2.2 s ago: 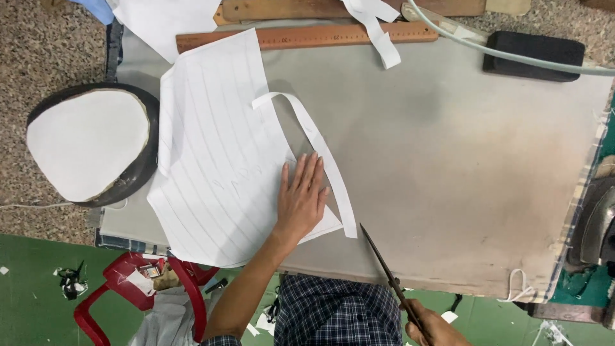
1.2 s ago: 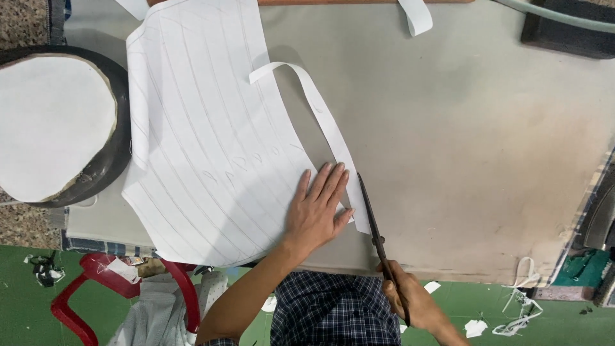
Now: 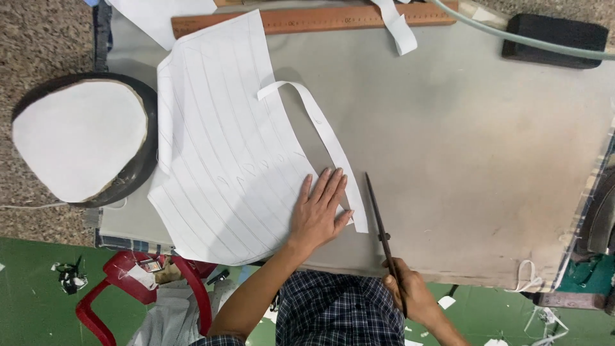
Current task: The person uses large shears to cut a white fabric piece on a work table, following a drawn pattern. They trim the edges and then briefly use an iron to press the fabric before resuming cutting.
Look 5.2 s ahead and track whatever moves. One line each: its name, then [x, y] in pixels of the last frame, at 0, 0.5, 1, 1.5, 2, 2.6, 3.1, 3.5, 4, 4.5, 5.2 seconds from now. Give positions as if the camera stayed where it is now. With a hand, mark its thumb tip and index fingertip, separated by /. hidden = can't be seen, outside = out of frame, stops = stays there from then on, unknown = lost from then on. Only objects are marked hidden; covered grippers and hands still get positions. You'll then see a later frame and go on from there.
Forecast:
large metal shears: [383, 237] [483, 193] [500, 167] [499, 173] [499, 173] [499, 173] [499, 173] [499, 173] [499, 173] [497, 167] [409, 180]
white fabric piece with drawn lines: [231, 152] [231, 152] [231, 152] [231, 152] [231, 152] [231, 152] [231, 152] [231, 152] [231, 152] [233, 164] [276, 187]
curved white fabric strip: [326, 133] [326, 133] [430, 165] [360, 154] [358, 152] [413, 104] [373, 31] stops
left hand: [354, 211]/[346, 175] [351, 166]/[330, 131] [460, 161]/[453, 160] [354, 161]/[343, 157] [360, 160]/[348, 155] [453, 110]/[445, 98] [276, 172]/[259, 141] [294, 210]/[280, 180] [325, 220]/[303, 186] [380, 271]/[379, 239] [343, 256]/[314, 218]
right hand: [387, 276]/[383, 271] [465, 231]/[485, 220] [487, 216]/[505, 194] [433, 229]/[455, 217] [394, 234]/[405, 220] [412, 255]/[427, 244] [397, 246]/[407, 233] [394, 248]/[405, 236] [440, 241]/[454, 231] [484, 217]/[500, 191] [403, 227]/[424, 202]

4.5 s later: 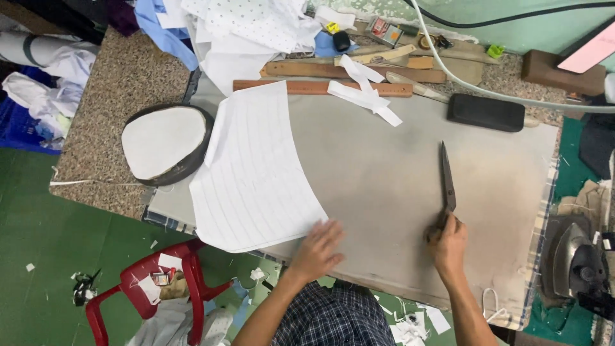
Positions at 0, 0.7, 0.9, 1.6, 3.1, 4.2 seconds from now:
large metal shears: [450, 197] [379, 199] [380, 187] [378, 175] stops
white fabric piece with drawn lines: [252, 173] [277, 196] [278, 196] [277, 192] [289, 214] [289, 214]
steam iron: [581, 266] [581, 266] [581, 266] [581, 266] [478, 269] [297, 196]
left hand: [346, 257]/[347, 231] [317, 238]/[301, 210] [294, 216]/[283, 186] [281, 203]/[272, 176] [285, 212]/[271, 188] [275, 178]/[267, 152]
right hand: [439, 234]/[450, 213] [368, 228]/[387, 212] [380, 219]/[385, 200] [344, 240]/[351, 223] [487, 263]/[508, 250] [282, 175]/[296, 181]

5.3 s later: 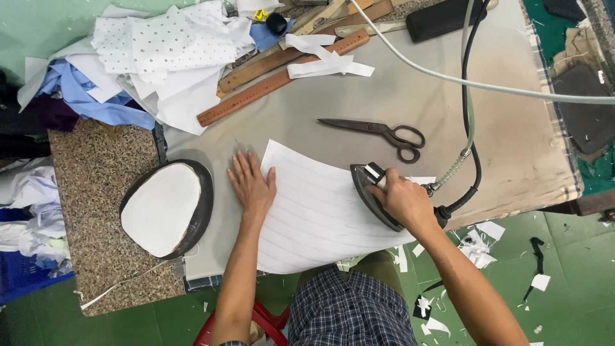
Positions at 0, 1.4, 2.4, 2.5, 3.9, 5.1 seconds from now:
large metal shears: [381, 130] [381, 130] [375, 129] [379, 129] [418, 147] [430, 154]
steam iron: [382, 197] outside [598, 107] stops
left hand: [275, 169]/[254, 154] [362, 199]/[333, 189] [304, 192]/[274, 189] [300, 185]/[270, 180] [417, 225]/[409, 219] [390, 195]/[357, 192]
right hand: [373, 190]/[388, 183] outside [416, 150]/[396, 133] [419, 156]/[398, 133] [439, 173]/[433, 144] [462, 177]/[449, 167]

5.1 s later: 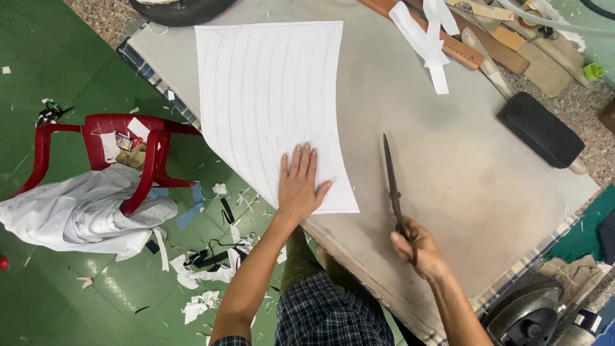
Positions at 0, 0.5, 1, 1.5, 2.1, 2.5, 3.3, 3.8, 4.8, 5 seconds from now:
large metal shears: [395, 198] [384, 272] [366, 269] [365, 269] [362, 262] [363, 259] [357, 246] [358, 252] [356, 247] [356, 246]
right hand: [391, 235]/[393, 222] [393, 306]/[385, 300] [383, 296]/[368, 307] [375, 301]/[364, 306] [370, 297]/[364, 300] [371, 297]/[364, 293] [362, 284]/[359, 286] [365, 289]/[360, 288] [360, 283]/[359, 288] [360, 282]/[358, 286]

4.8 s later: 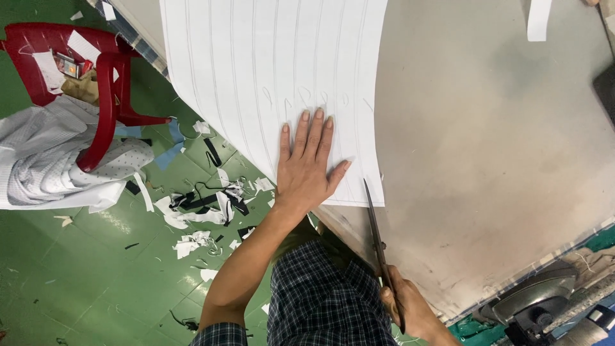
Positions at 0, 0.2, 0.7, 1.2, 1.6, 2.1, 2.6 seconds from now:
large metal shears: [380, 247] [381, 246] [380, 246] [378, 232] [375, 224] [375, 225] [373, 214]
right hand: [380, 285]/[373, 280] [381, 285]/[372, 278] [380, 286]/[374, 280] [378, 274]/[373, 266] [375, 265]/[372, 262] [373, 265]/[368, 261] [373, 255]/[364, 251]

